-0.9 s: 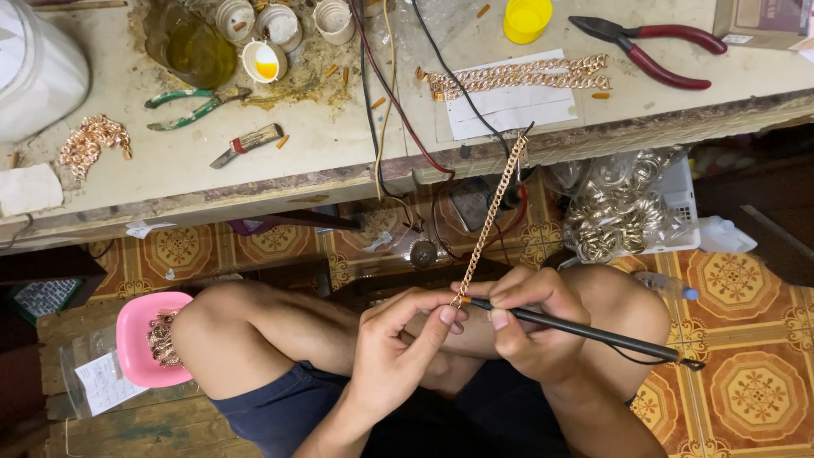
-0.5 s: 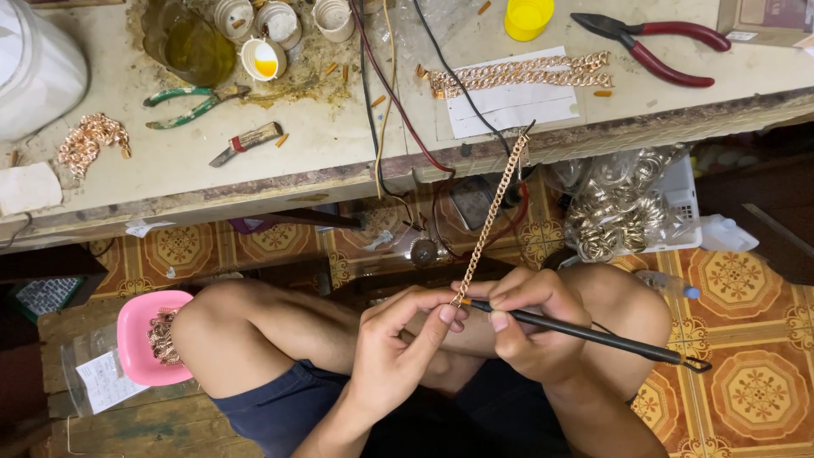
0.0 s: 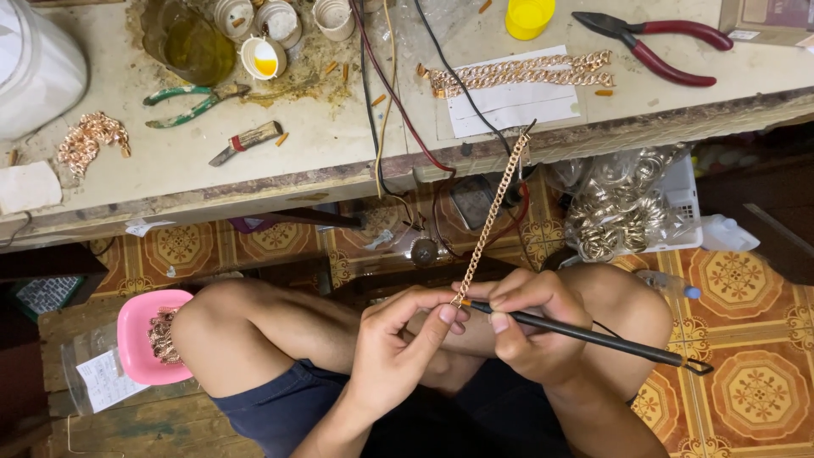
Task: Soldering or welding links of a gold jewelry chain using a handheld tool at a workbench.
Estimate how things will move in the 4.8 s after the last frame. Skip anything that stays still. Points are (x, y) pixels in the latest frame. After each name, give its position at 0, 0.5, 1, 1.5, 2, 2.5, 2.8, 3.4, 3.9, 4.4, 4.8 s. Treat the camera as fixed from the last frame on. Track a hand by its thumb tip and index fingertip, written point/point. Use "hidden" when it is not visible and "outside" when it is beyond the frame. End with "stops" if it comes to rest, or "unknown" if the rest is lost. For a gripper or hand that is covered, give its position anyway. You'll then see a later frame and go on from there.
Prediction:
right hand: (493, 314)/(501, 307) (495, 310)/(504, 305) (495, 311)/(503, 307) (506, 301)/(514, 296) stops

